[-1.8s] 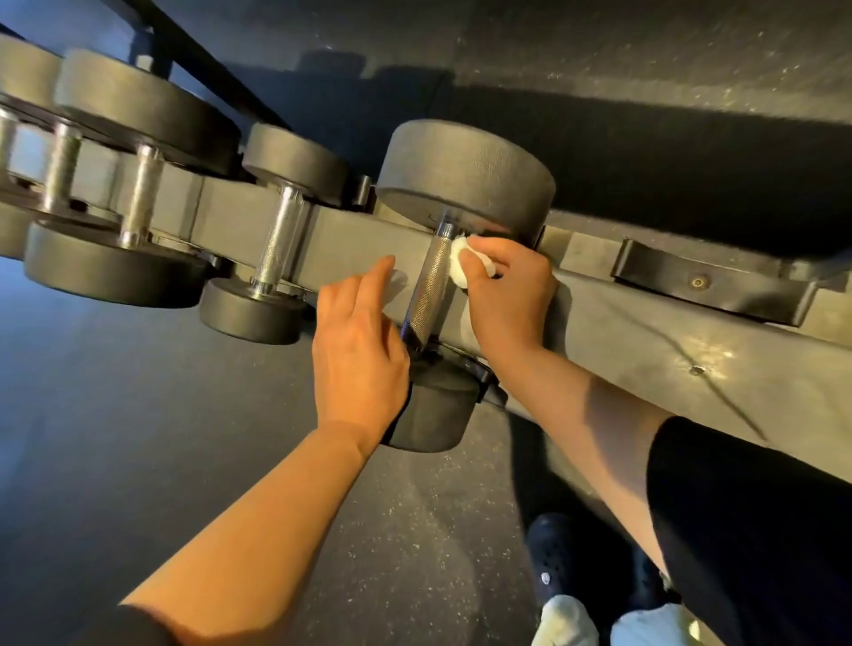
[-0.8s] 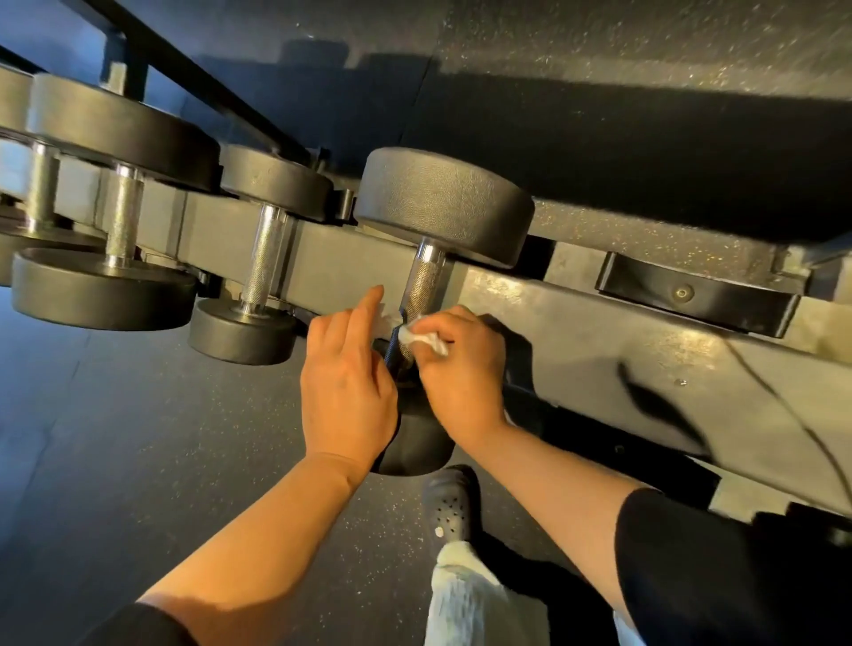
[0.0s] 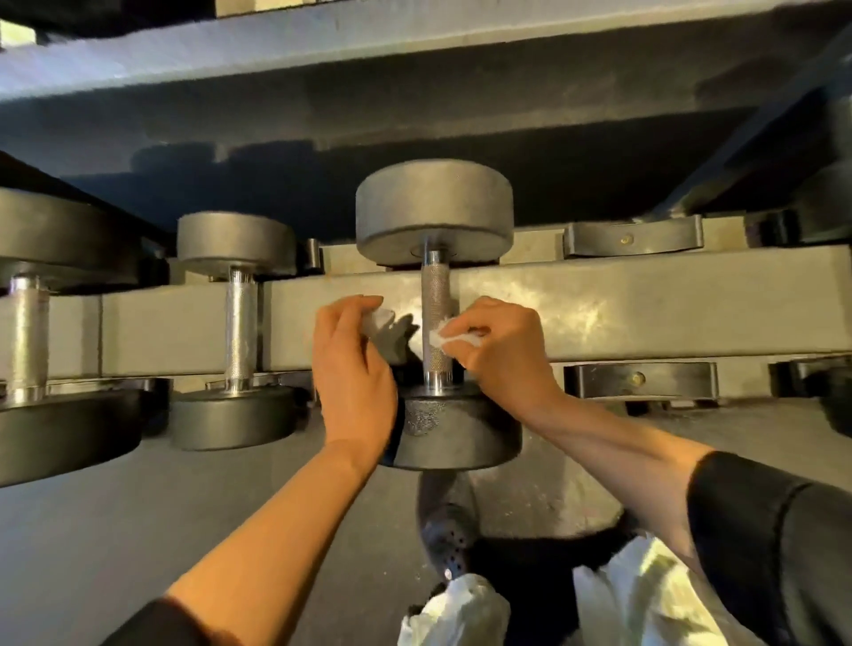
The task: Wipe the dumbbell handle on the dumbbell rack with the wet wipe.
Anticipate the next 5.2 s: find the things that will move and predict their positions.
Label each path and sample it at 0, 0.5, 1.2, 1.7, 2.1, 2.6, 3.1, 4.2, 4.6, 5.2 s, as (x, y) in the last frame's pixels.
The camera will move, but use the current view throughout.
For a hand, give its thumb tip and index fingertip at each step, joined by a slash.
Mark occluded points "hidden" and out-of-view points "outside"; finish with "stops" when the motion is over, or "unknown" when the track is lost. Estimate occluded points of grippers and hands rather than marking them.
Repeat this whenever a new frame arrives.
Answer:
white wet wipe: (450, 338) (432, 260) (413, 257) (437, 354) (414, 285) (412, 369) (292, 323) (249, 347) (292, 348) (243, 345)
small translucent spray bottle: (377, 326) (374, 336) (379, 347) (381, 351) (353, 366) (350, 375) (174, 388) (187, 359) stops
left hand: (359, 346)/(381, 302) (382, 349)/(368, 299) (404, 324)/(335, 270) (395, 338)/(329, 277) (368, 353)/(300, 300) (367, 357)/(298, 315) (195, 372)/(123, 330) (197, 347)/(173, 312) (197, 351)/(181, 315) (197, 352)/(182, 322)
right hand: (440, 339)/(441, 334) (438, 273)/(426, 261) (433, 278)/(413, 258) (447, 367)/(425, 359) (446, 315)/(422, 304) (451, 363)/(410, 372) (297, 323)/(276, 311) (245, 346)/(238, 346) (286, 352)/(283, 337) (232, 343)/(241, 334)

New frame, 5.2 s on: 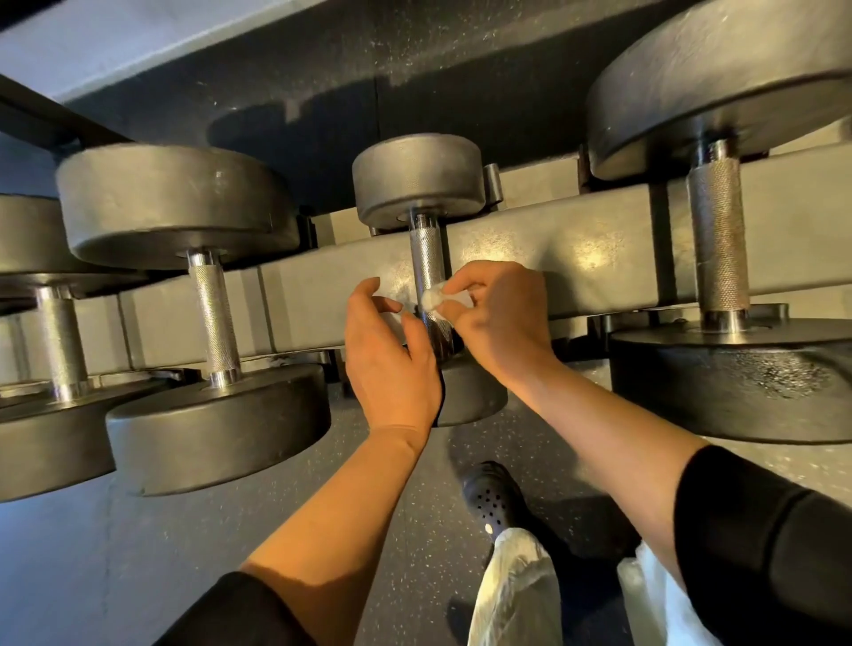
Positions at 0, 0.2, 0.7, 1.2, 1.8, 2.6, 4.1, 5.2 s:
white wet wipe: (443, 301) (448, 304) (447, 246) (450, 318) (459, 315) (414, 307) (209, 330) (209, 303)
small translucent spray bottle: (395, 326) (396, 325) (395, 323) (395, 320) (395, 323) (374, 348) (106, 365) (123, 366)
left hand: (400, 314)/(377, 281) (403, 312)/(380, 281) (403, 305)/(380, 281) (404, 314)/(386, 284) (398, 318)/(383, 285) (384, 336)/(360, 307) (115, 351)/(114, 322) (137, 353)/(129, 310)
right hand: (431, 300)/(438, 288) (442, 305)/(444, 289) (441, 238)/(433, 228) (445, 325)/(437, 312) (453, 311)/(445, 308) (423, 306)/(406, 305) (208, 336)/(194, 321) (211, 307)/(201, 296)

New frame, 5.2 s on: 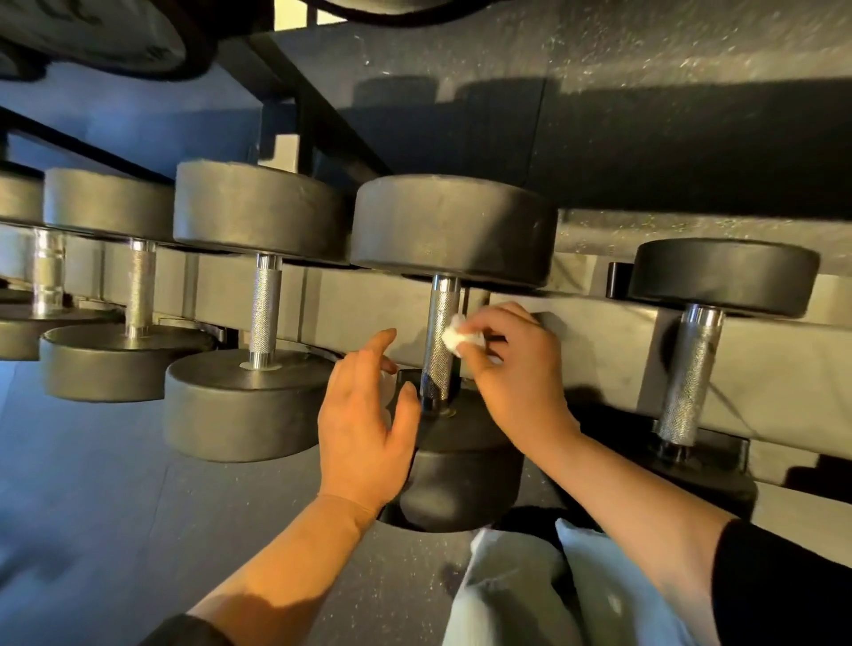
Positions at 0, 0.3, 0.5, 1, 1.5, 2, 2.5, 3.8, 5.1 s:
white wet wipe: (461, 337) (438, 348) (443, 395) (422, 356) (420, 306) (421, 335) (406, 395) (267, 352) (253, 335)
small translucent spray bottle: (387, 388) (383, 387) (378, 390) hidden hidden hidden hidden (194, 338) (179, 332)
left hand: (408, 382)/(394, 329) (408, 385)/(392, 327) (409, 383)/(381, 325) (329, 355)/(329, 288) (317, 359)/(327, 309) (317, 352)/(317, 289) (309, 360)/(312, 315) (206, 324)/(208, 292) (203, 323)/(180, 292)
right hand: (461, 342)/(455, 329) (429, 351)/(420, 339) (432, 406)/(428, 398) (440, 377)/(415, 365) (442, 347)/(418, 318) (458, 388)/(417, 344) (424, 408)/(404, 400) (267, 351)/(267, 348) (245, 331)/(248, 332)

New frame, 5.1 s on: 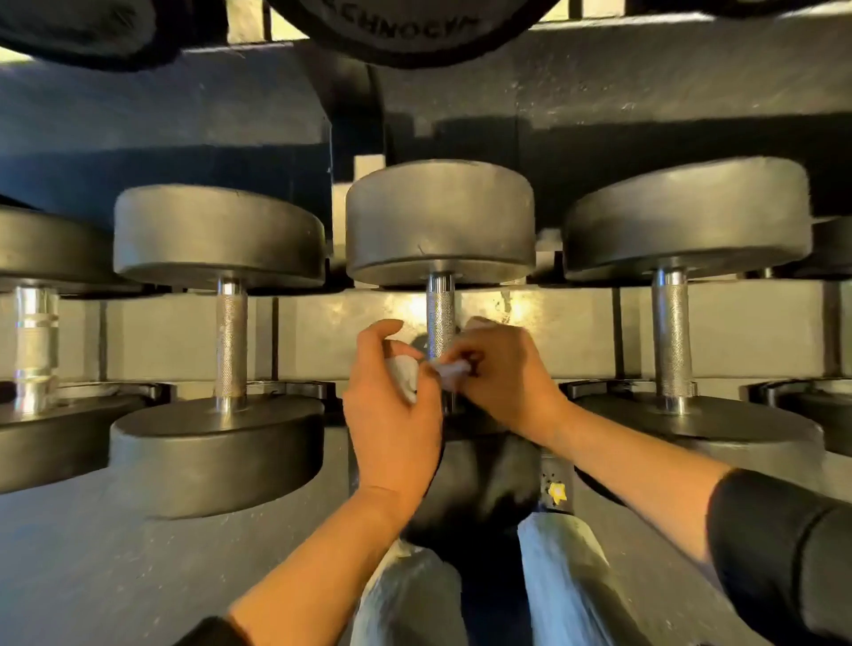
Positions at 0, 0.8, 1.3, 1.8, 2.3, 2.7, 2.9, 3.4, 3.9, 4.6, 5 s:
white wet wipe: (451, 369) (425, 306) (421, 379) (420, 391) (284, 326) (260, 315) (248, 333) (243, 306) (231, 396) (210, 344) (212, 350)
small translucent spray bottle: (403, 376) (310, 360) (308, 360) (237, 371) (164, 381) (154, 385) (149, 386) (152, 387) (154, 386) (153, 387) (132, 382)
left hand: (427, 359)/(409, 323) (321, 360)/(319, 298) (317, 354)/(308, 297) (305, 362)/(304, 308) (189, 360)/(167, 323) (177, 368)/(158, 326) (169, 368)/(159, 332) (171, 366)/(167, 338) (173, 366)/(171, 338) (171, 365)/(168, 341) (166, 367)/(151, 332)
right hand: (440, 366)/(443, 367) (438, 331)/(418, 310) (431, 387)/(420, 376) (424, 388)/(410, 376) (283, 321)/(279, 309) (253, 316)/(251, 304) (242, 339)/(244, 331) (242, 306)/(239, 296) (225, 400)/(229, 397) (218, 354)/(206, 342) (242, 378)/(213, 365)

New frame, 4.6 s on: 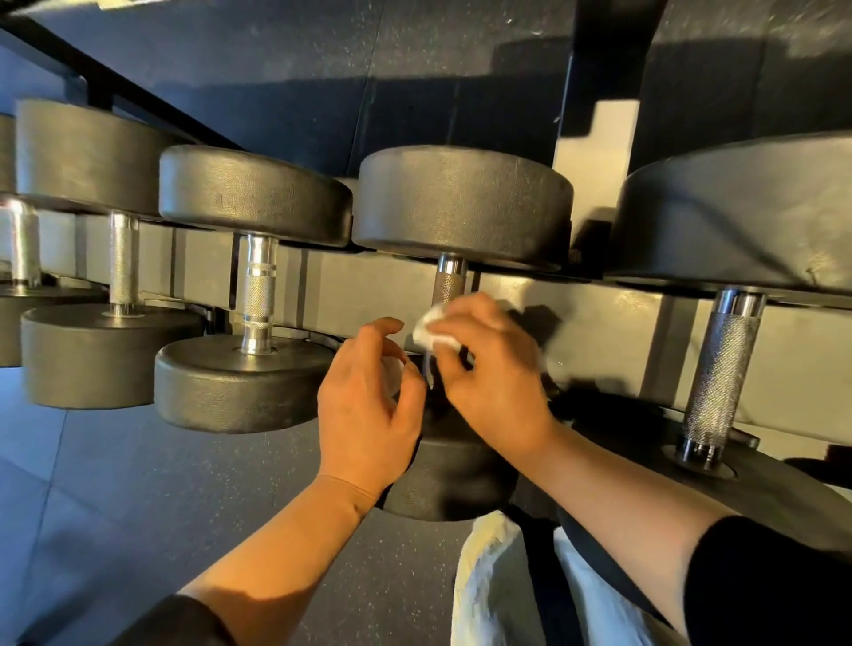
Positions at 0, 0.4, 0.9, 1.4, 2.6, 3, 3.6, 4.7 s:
white wet wipe: (434, 330) (424, 331) (415, 285) (413, 364) (282, 264) (278, 289) (265, 258) (238, 304)
small translucent spray bottle: (391, 377) (383, 375) (318, 330) hidden (188, 324) (185, 323) (186, 327) (155, 321)
left hand: (414, 359)/(403, 325) (416, 364)/(407, 324) (329, 335)/(331, 289) (296, 338)/(306, 298) (212, 308)/(205, 283) (200, 307)/(208, 288) (200, 308)/(209, 296) (169, 304)/(179, 291)
right hand: (441, 343)/(430, 328) (450, 367)/(425, 348) (437, 308)/(403, 333) (434, 373)/(412, 356) (282, 268)/(279, 249) (276, 295)/(272, 273) (267, 269)/(269, 243) (241, 312)/(237, 303)

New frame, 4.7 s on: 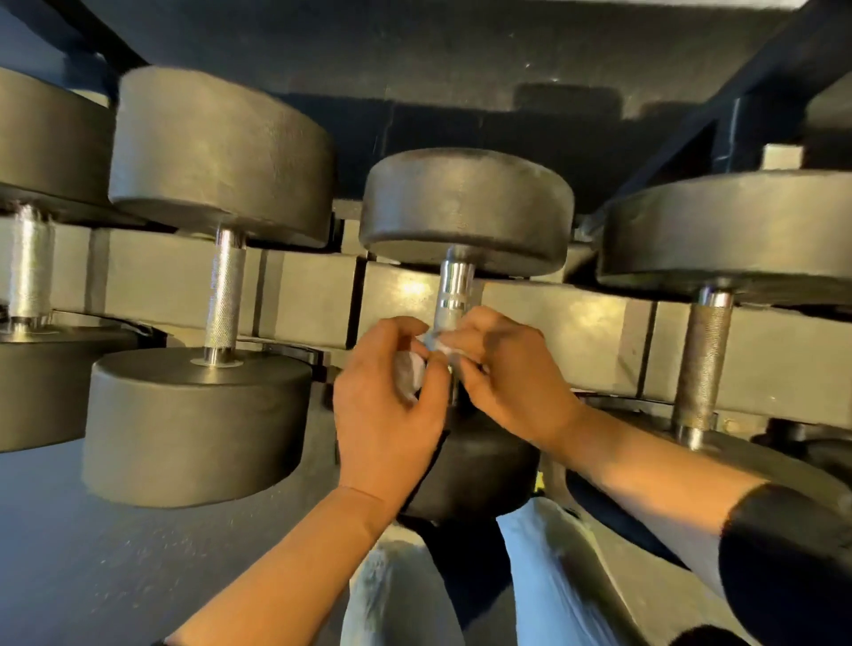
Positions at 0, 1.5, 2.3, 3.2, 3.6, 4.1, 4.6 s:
white wet wipe: (439, 344) (427, 387) (275, 265) (239, 336) (232, 253) (234, 310) (219, 321)
small translucent spray bottle: (409, 373) (346, 389) (166, 341) (150, 339) stops
left hand: (441, 349)/(433, 331) (364, 382)/(364, 363) (181, 329)/(183, 306) (176, 322)/(166, 284) (177, 324)/(170, 289) (172, 323)/(170, 296) (168, 322)/(164, 295)
right hand: (450, 354)/(433, 343) (444, 392)/(418, 378) (275, 260)/(274, 246) (233, 341)/(224, 327) (233, 265)/(229, 248) (227, 307)/(225, 306) (220, 329)/(208, 320)

